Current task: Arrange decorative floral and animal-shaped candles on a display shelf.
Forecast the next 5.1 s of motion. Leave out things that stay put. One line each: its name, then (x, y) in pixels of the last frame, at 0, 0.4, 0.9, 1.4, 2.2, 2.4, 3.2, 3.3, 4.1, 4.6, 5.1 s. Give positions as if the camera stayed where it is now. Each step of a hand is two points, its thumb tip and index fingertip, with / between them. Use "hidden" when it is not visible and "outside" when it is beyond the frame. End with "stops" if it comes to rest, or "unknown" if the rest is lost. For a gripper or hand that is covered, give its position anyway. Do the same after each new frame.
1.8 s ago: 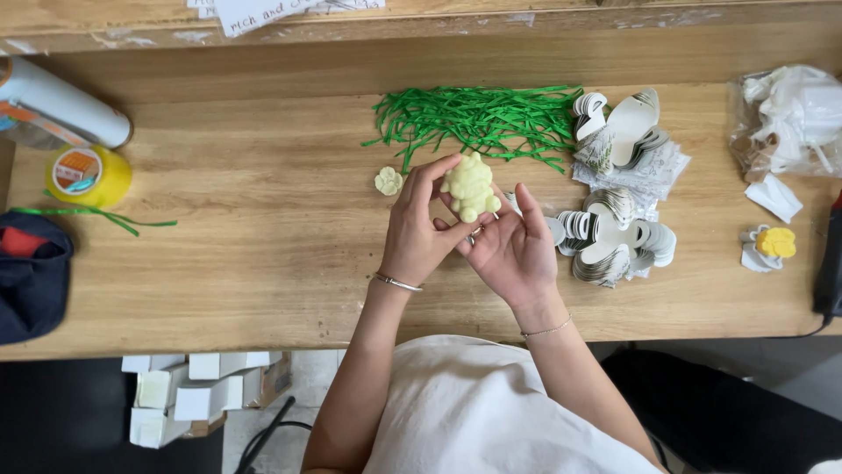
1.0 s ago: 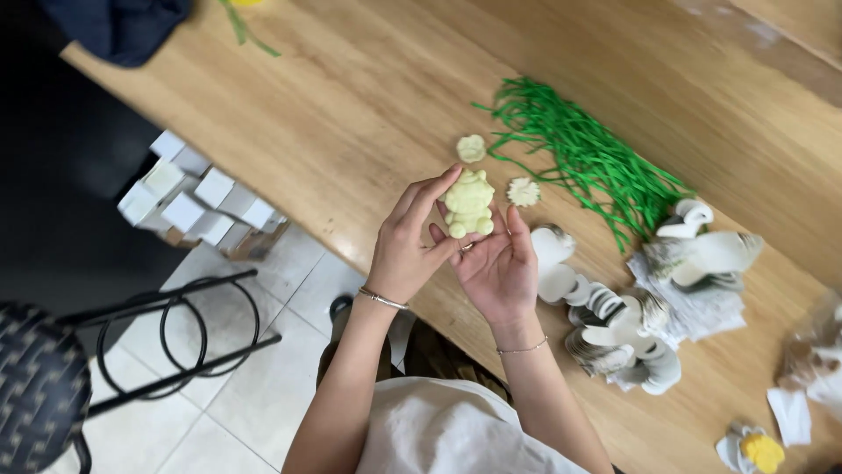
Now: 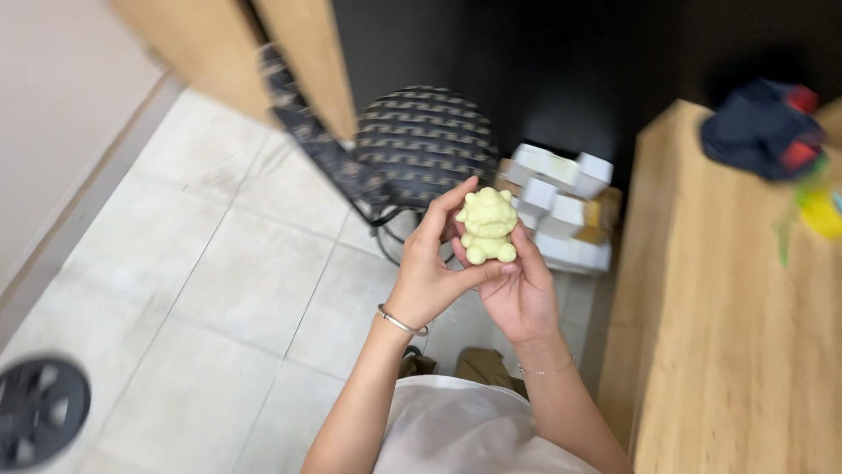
pale yellow animal-shaped candle: (488, 225) (269, 226) (117, 295) outside outside outside hidden hidden hidden hidden hidden
left hand: (509, 267)/(472, 179) (308, 242)/(217, 205) (151, 280)/(56, 307) outside outside outside unknown
right hand: (522, 227)/(493, 201) (297, 202)/(263, 209) (133, 261)/(108, 290) outside outside outside unknown

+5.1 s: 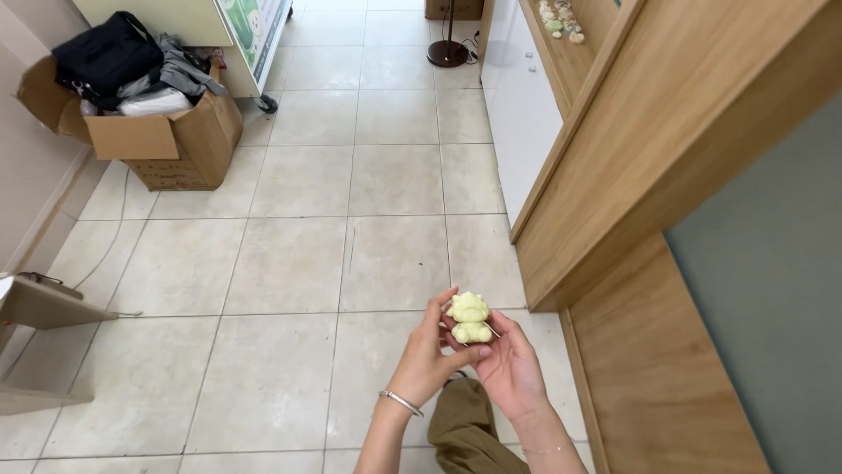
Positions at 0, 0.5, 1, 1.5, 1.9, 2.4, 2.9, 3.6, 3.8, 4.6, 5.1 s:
pale yellow animal-shaped candle: (470, 317) (487, 146) (482, 51) (493, 6) outside (557, 21) (561, 46) (566, 53) stops
left hand: (488, 352)/(455, 288) (500, 162)/(481, 133) (487, 64)/(480, 43) (493, 9)/outside (521, 2)/outside (534, 12)/(544, 11) (518, 6)/(524, 13) (512, 3)/(518, 11) (511, 4)/(517, 12) (517, 19)/(524, 29) (490, 53)/(510, 64)
right hand: (501, 313)/(471, 306) (511, 144)/(487, 145) (497, 49)/(477, 54) (504, 17)/(499, 21) (530, 7)/(529, 12) (559, 24)/(562, 31) (562, 47)/(565, 56) (567, 53)/(570, 64) (568, 55)/(570, 65) (524, 79)/(525, 82) (463, 86)/(467, 93)

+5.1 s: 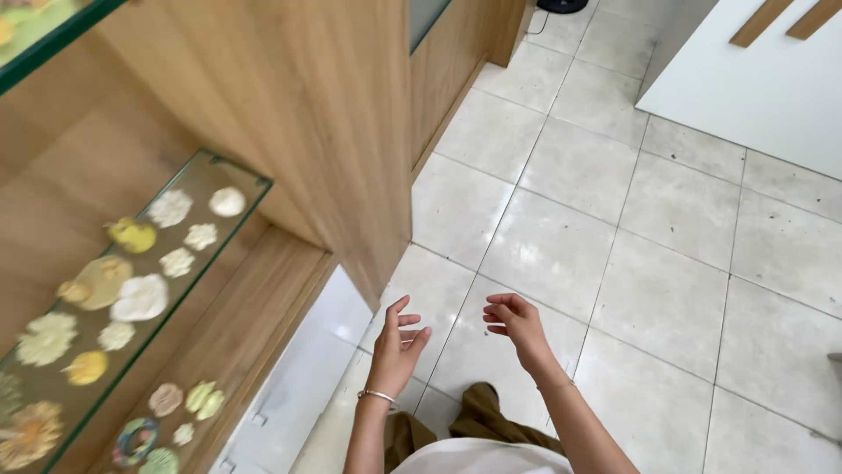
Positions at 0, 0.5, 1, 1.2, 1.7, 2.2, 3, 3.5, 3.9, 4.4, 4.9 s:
left hand: (429, 331)/(407, 299) (567, 254)/(506, 213) (621, 139)/(568, 97) (634, 79)/(587, 45) outside outside outside outside outside outside outside
right hand: (494, 304)/(486, 301) (629, 252)/(630, 241) (673, 153)/(703, 149) (681, 91)/(705, 93) (680, 4)/(703, 8) outside outside outside outside outside outside

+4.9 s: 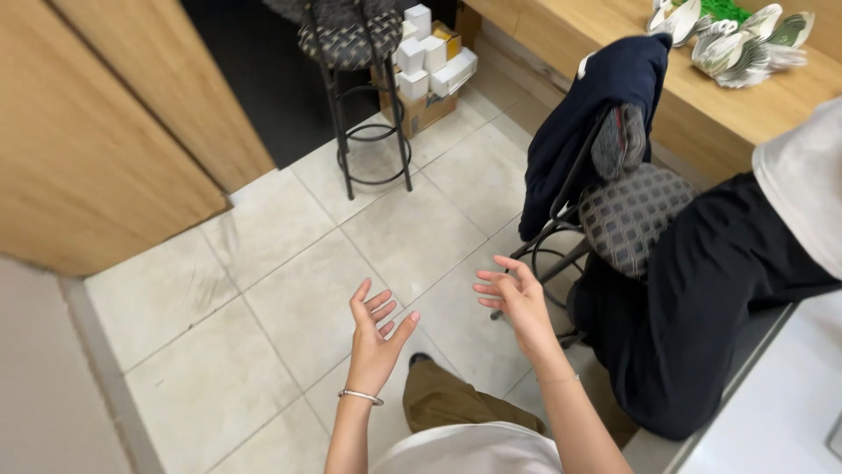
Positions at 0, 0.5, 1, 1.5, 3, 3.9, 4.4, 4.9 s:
left hand: (416, 316)/(368, 280) (425, 154)/(391, 131) (449, 53)/(435, 27) (510, 1)/outside (622, 2)/outside outside outside outside
right hand: (499, 277)/(496, 260) (497, 143)/(494, 137) (509, 67)/(509, 63) (555, 25)/(556, 25) outside outside outside outside

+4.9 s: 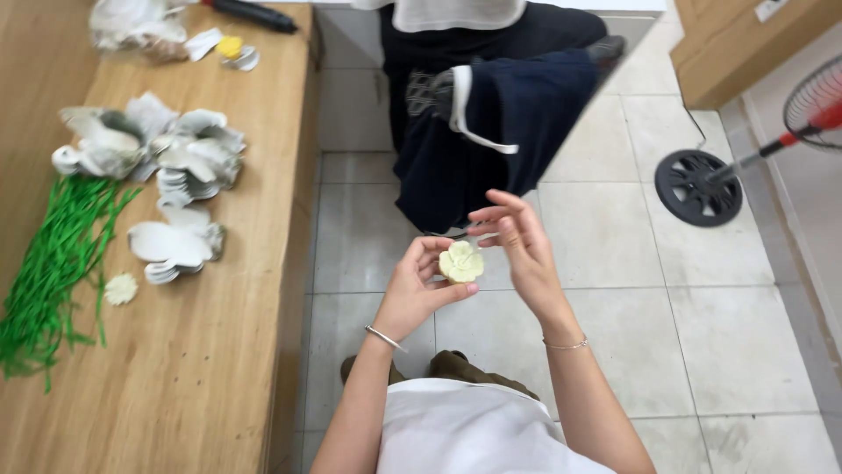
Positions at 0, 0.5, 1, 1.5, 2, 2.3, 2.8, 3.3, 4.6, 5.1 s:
pale yellow-green flower candle: (460, 262) (633, 212) (793, 114) outside outside outside outside outside outside outside
left hand: (474, 289)/(453, 247) (638, 242)/(617, 195) (801, 137)/(796, 91) outside outside outside outside outside outside outside
right hand: (497, 222)/(483, 201) (783, 181)/(763, 169) (826, 144)/(800, 132) outside/(837, 67) outside outside outside outside outside outside

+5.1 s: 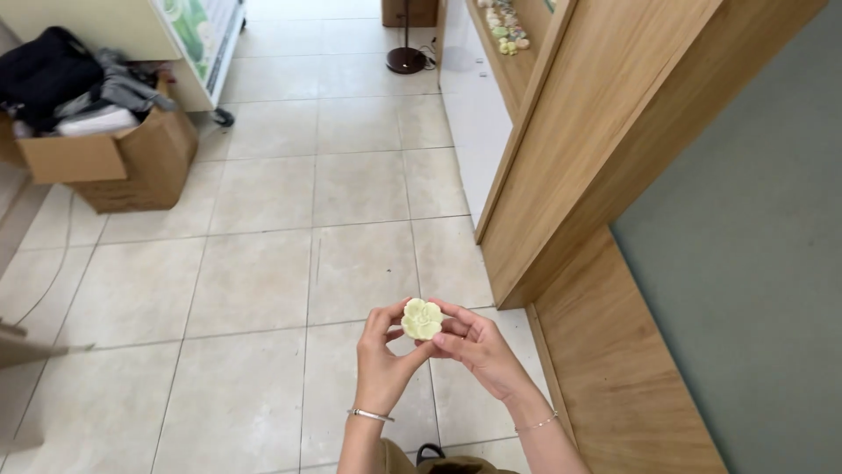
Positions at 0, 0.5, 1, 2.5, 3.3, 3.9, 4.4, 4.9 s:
pale yellow-green flower candle: (421, 319) (418, 159) (411, 78) (525, 49) (534, 53) (534, 53) hidden hidden
left hand: (434, 339)/(412, 300) (423, 172)/(414, 150) (414, 92)/(403, 73) (457, 11)/(460, 13) (451, 29)/(456, 33) (449, 85)/(462, 95) (381, 102)/(407, 117) (354, 149)/(399, 169)
right hand: (437, 332)/(428, 300) (421, 171)/(424, 160) (409, 85)/(420, 77) (516, 48)/(531, 54) (517, 57)/(534, 60) (435, 89)/(437, 101) (365, 113)/(366, 133) (328, 172)/(325, 191)

